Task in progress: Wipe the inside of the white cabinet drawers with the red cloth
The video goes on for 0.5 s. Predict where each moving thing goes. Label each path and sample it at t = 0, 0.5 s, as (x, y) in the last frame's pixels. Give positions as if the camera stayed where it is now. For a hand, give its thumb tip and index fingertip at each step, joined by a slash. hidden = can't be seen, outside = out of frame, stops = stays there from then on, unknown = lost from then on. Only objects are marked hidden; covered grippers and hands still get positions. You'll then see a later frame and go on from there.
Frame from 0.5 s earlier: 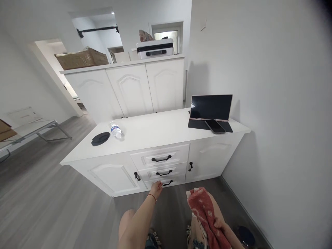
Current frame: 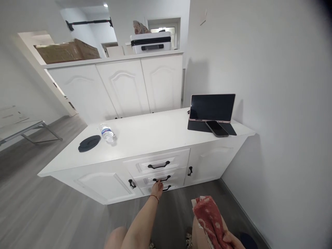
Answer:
white drawer with black handle: (161, 178) (163, 188)
left hand: (161, 180)/(159, 180) (163, 191)/(161, 192)

